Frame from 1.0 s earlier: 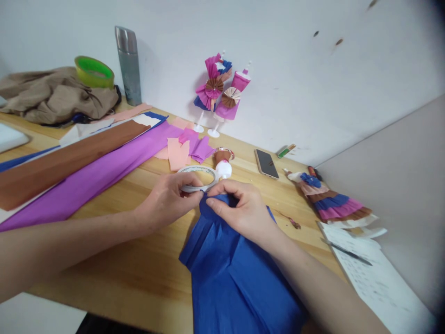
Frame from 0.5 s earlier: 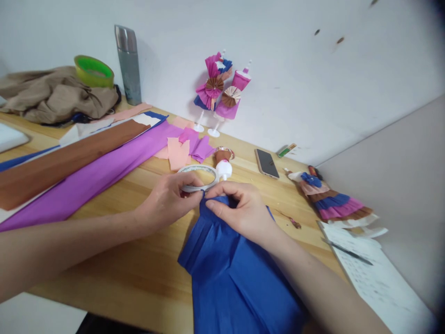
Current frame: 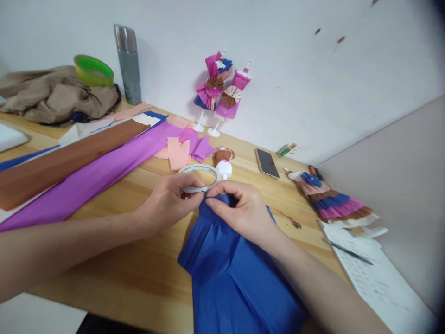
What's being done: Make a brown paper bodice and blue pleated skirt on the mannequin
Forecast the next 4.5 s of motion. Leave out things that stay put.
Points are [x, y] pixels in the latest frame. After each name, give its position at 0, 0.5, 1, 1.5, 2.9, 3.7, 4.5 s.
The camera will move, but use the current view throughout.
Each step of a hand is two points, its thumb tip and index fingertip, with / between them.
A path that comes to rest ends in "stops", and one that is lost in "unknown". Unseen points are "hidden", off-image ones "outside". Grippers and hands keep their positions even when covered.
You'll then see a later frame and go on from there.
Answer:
right hand: [210, 198]/[206, 202] [211, 194]/[207, 197] [209, 193]/[215, 198] [209, 190]/[222, 194] [211, 195]/[209, 201] [212, 192]/[219, 199] [212, 190]/[218, 198]

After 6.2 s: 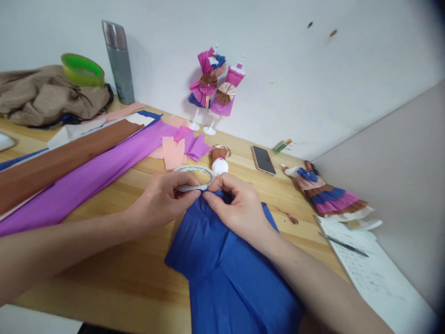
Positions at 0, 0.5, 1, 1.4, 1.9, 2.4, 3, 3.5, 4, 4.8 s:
blue crepe paper sheet: [224, 261] [224, 260] [223, 261] [223, 260] [223, 261] [223, 259] [230, 247] [223, 221] [227, 218] [214, 219]
white tape roll: [194, 177] [193, 176] [193, 176] [193, 176] [193, 175] [195, 175] [182, 158] [173, 144] [170, 148] [176, 144]
left hand: [196, 191]/[196, 198] [196, 190]/[196, 195] [196, 190]/[197, 195] [197, 191]/[198, 195] [196, 191]/[198, 198] [198, 189]/[196, 196] [192, 165]/[185, 168] [193, 146]/[183, 143] [188, 150]/[179, 147] [189, 147]/[181, 147]
right hand: [206, 192]/[211, 197] [207, 193]/[209, 197] [207, 193]/[206, 196] [206, 192]/[209, 196] [206, 192]/[213, 195] [208, 187]/[217, 191] [229, 185]/[223, 171] [180, 248]/[181, 243] [177, 237]/[165, 219] [219, 296]/[205, 269]

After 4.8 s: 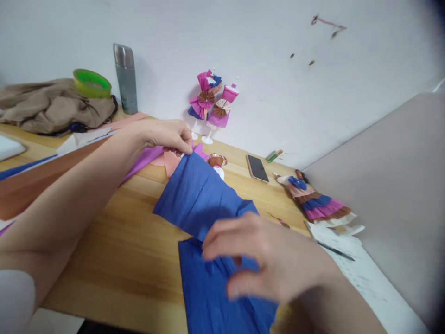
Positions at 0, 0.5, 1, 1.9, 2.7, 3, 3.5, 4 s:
blue crepe paper sheet: [212, 223] [215, 239] [220, 254] [220, 234] [240, 244] [241, 243] stops
white tape roll: [179, 153] [176, 156] [176, 173] hidden [223, 146] [225, 146] [230, 148] [232, 152]
left hand: [190, 156]/[183, 156] [185, 137]/[173, 129] [164, 183]/[162, 185] unknown
right hand: [217, 288]/[204, 266] [235, 178]/[233, 183] [215, 200]/[227, 201] [237, 194]/[228, 188] [241, 178]/[244, 178] [238, 169]/[234, 164] [236, 170]/[232, 166] [238, 168]/[238, 171]

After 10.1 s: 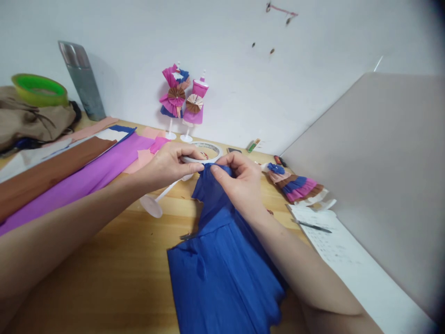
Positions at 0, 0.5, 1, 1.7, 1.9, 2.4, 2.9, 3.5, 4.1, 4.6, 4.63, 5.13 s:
white tape roll: [202, 152] [202, 152] [201, 154] [199, 152] [200, 152] [202, 153] [203, 154] [195, 166] [197, 161] [204, 151] [204, 151] [207, 150]
left hand: [205, 167]/[205, 166] [206, 167]/[206, 166] [204, 166]/[205, 166] [204, 166]/[204, 164] [204, 166]/[205, 164] [203, 167]/[205, 166] [204, 168]/[205, 168] [200, 174]/[200, 176] [202, 169]/[207, 145] [210, 176]/[208, 175] [211, 179]/[210, 177] [210, 164]/[199, 165]
right hand: [213, 167]/[217, 171] [213, 166]/[219, 170] [211, 164]/[220, 170] [213, 169]/[210, 171] [212, 170]/[209, 172] [216, 167]/[217, 169] [216, 167]/[221, 170] [207, 175]/[203, 173] [210, 168]/[212, 173] [217, 159]/[217, 163] [217, 159]/[217, 163] [214, 162]/[212, 165]

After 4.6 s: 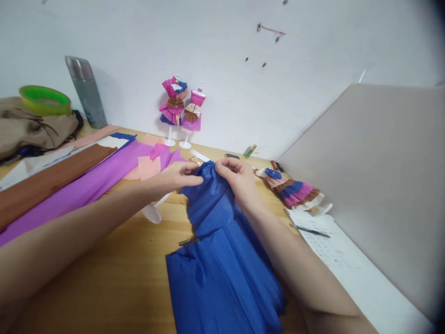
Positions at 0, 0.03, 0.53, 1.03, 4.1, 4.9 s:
left hand: [207, 182]/[206, 181] [209, 184]/[208, 183] [208, 171]/[197, 171] [205, 168]/[187, 179] unknown
right hand: [214, 165]/[215, 170] [214, 165]/[215, 170] [211, 168]/[210, 171] [208, 171]/[206, 174] [206, 180]/[207, 183] [206, 178]/[204, 181]

